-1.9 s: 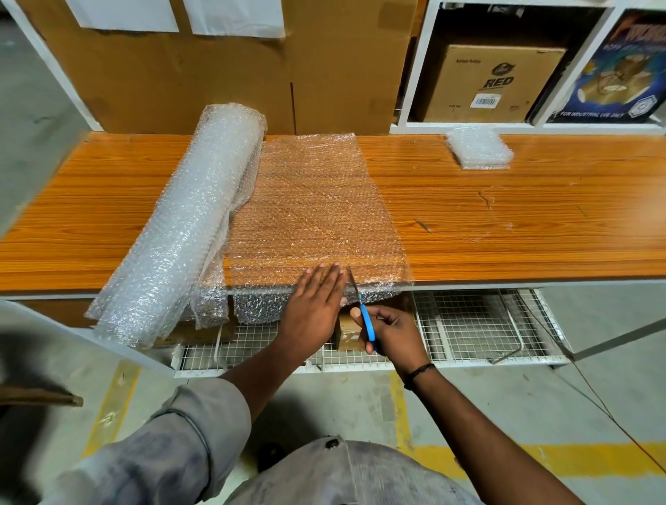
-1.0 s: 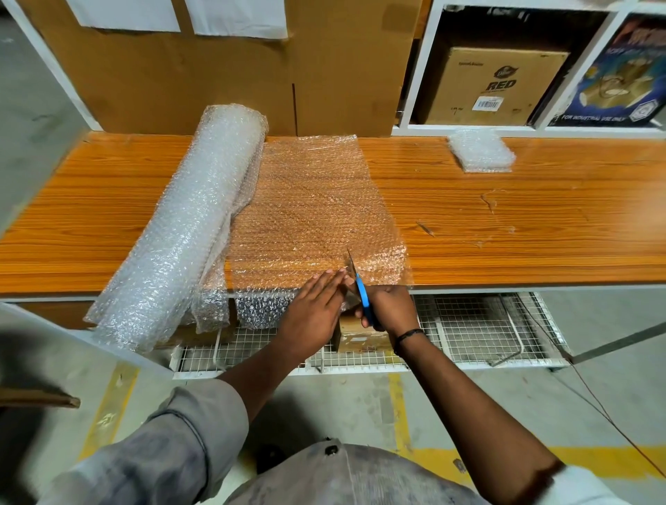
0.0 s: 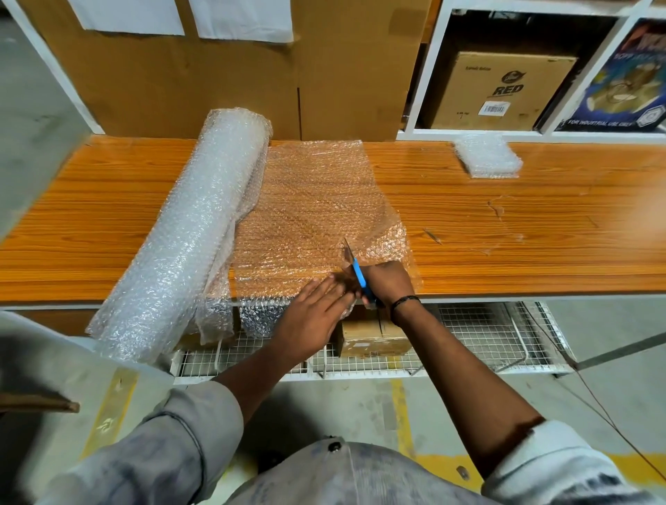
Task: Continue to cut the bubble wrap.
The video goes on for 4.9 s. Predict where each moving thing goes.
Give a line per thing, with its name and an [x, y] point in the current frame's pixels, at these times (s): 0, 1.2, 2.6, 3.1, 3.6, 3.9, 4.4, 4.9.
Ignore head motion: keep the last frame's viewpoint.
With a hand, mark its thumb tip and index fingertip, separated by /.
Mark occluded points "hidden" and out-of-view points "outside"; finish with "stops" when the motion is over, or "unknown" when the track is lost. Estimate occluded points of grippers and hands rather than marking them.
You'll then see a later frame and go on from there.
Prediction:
blue-handled scissors: [356, 267] [355, 255] [349, 230] [349, 220] [347, 215] [349, 218] [349, 222] [346, 212]
left hand: [338, 313]/[346, 294] [334, 246]/[333, 242] [331, 244]/[333, 237] [335, 241]/[334, 239] [337, 240]/[337, 240] [337, 239]/[337, 239] [331, 203]/[333, 199] [328, 204]/[327, 204]
right hand: [348, 269]/[355, 285] [353, 260]/[356, 281] [340, 229]/[344, 250] [337, 221]/[342, 242] [337, 217]/[342, 233] [339, 221]/[346, 236] [347, 226]/[350, 241] [336, 212]/[341, 233]

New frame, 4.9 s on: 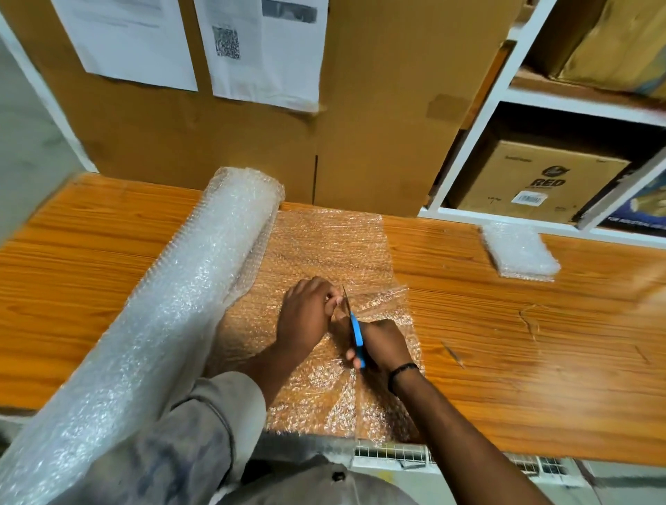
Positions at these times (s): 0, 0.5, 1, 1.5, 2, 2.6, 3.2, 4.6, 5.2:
blue-handled scissors: [354, 320] [348, 314] [344, 308] [346, 302] [347, 290] [348, 277] [351, 269] [348, 254] [345, 240]
wide bubble wrap sheet: [307, 323] [304, 320] [302, 321] [302, 322] [301, 321] [301, 320] [296, 318] [308, 309] [312, 312]
left hand: [334, 297]/[333, 296] [335, 295]/[335, 294] [329, 299]/[334, 294] [326, 298]/[334, 292] [325, 296]/[331, 289] [330, 295]/[331, 293] [335, 295]/[335, 295] [330, 250]/[336, 244] [324, 251]/[327, 239]
right hand: [342, 320]/[345, 344] [339, 314]/[343, 339] [332, 303]/[337, 331] [333, 296]/[337, 326] [336, 288]/[340, 315] [335, 276]/[339, 300] [341, 267]/[346, 291] [337, 249]/[342, 275] [332, 238]/[337, 259]

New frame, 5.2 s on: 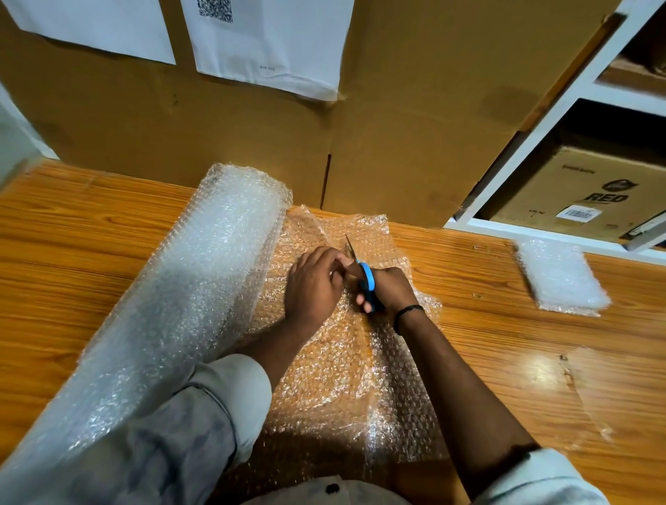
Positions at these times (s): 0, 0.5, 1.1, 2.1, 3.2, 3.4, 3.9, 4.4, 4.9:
blue-handled scissors: [362, 268] [370, 277] [364, 259] [357, 253] [361, 240] [361, 239] [352, 233] [380, 285] [426, 365]
wide bubble wrap sheet: [317, 349] [316, 346] [316, 344] [316, 347] [313, 344] [314, 345] [316, 343] [310, 345] [296, 367]
left hand: [334, 274]/[338, 259] [332, 244]/[327, 224] [339, 249]/[338, 237] [338, 243]/[338, 239] [333, 236]/[336, 231] [329, 234]/[331, 228] [328, 236]/[328, 227] [340, 238]/[340, 230] [384, 343]/[389, 335]
right hand: [346, 265]/[351, 289] [351, 275]/[358, 302] [348, 261]/[353, 285] [342, 253]/[348, 276] [346, 243]/[356, 265] [345, 239]/[351, 264] [335, 235]/[351, 259] [372, 292]/[379, 299] [416, 363]/[430, 365]

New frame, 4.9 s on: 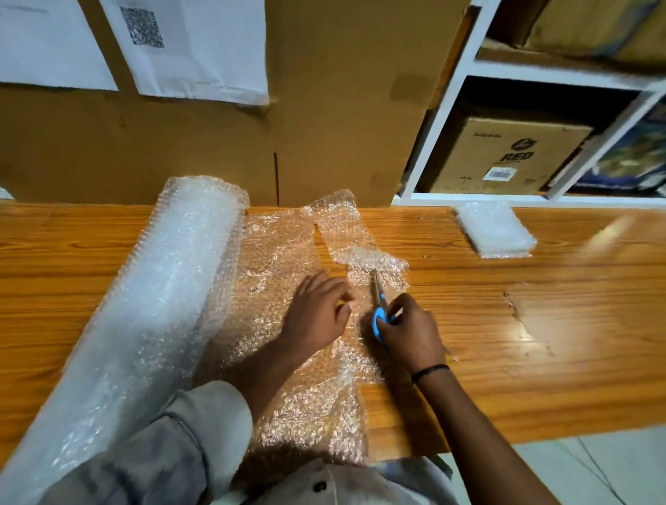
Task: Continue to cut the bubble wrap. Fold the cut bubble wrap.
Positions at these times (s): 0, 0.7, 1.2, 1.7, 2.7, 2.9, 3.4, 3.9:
blue-handled scissors: [379, 307] [454, 321] [468, 329] stops
narrow bubble wrap strip: [360, 276] [411, 300] [441, 327] [424, 326] [426, 322] [427, 318] [406, 288] [386, 270]
left hand: [349, 306]/[353, 299] [387, 358]/[385, 349] [407, 348]/[403, 362] [394, 365]/[375, 330] [391, 374]/[385, 371] [392, 352]/[384, 348] [368, 314]/[342, 270] [354, 304]/[348, 279]
right hand: [378, 317]/[391, 317] [454, 338]/[454, 335] [443, 370]/[437, 365] [417, 332]/[427, 328] [413, 393]/[403, 358] [421, 355]/[409, 340] [400, 280]/[419, 286] [392, 272]/[388, 252]

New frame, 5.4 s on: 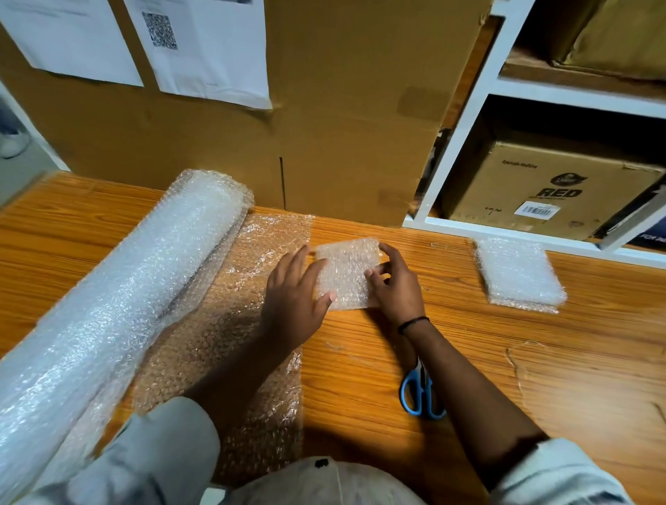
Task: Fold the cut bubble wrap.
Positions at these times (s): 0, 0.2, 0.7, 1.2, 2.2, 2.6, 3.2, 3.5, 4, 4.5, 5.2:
narrow bubble wrap strip: [348, 274] [352, 278] [353, 279] [353, 280] [391, 270] [492, 260] [525, 270] [510, 266] [516, 266] [518, 272] [520, 271]
left hand: [330, 296]/[322, 265] [334, 300]/[331, 280] [343, 295]/[339, 267] [342, 299]/[338, 267] [376, 289]/[371, 253] [475, 272]/[464, 238] [520, 266]/[500, 236] [510, 269]/[492, 242] [512, 274]/[495, 247] [495, 279]/[478, 249] [466, 323]/[454, 289]
right hand: [369, 271]/[379, 244] [375, 275]/[386, 251] [353, 293]/[361, 270] [373, 282]/[393, 284] [420, 277]/[426, 255] [522, 269]/[528, 250] [552, 271]/[559, 252] [524, 269]/[525, 248] [516, 267]/[519, 244] [493, 270]/[496, 244] [492, 333]/[474, 312]

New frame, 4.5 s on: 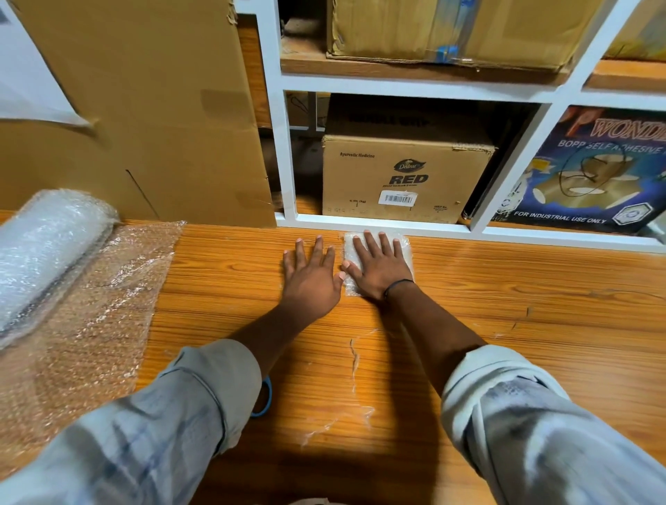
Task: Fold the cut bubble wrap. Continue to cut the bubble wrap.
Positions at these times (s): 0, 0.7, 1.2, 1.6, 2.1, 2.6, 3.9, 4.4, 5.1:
blue-handled scissors: [263, 394] [263, 394] [263, 394] [263, 394] [263, 394] [263, 394] [252, 382] outside outside
wide bubble wrap sheet: [88, 328] [88, 328] [88, 328] [94, 362] [90, 371] [124, 374] [49, 405] outside outside
left hand: [340, 270]/[329, 242] [300, 318]/[295, 284] [202, 337]/[196, 300] [40, 376]/[40, 340] [12, 390]/[18, 346] [77, 370]/[91, 341] [54, 421]/[80, 370] outside/[44, 498] outside
right hand: [346, 261]/[357, 235] [306, 326]/[308, 306] [206, 355]/[221, 329] [107, 374]/[136, 354] [116, 367]/[117, 346] [167, 388]/[182, 360] [224, 413]/[244, 403] outside outside

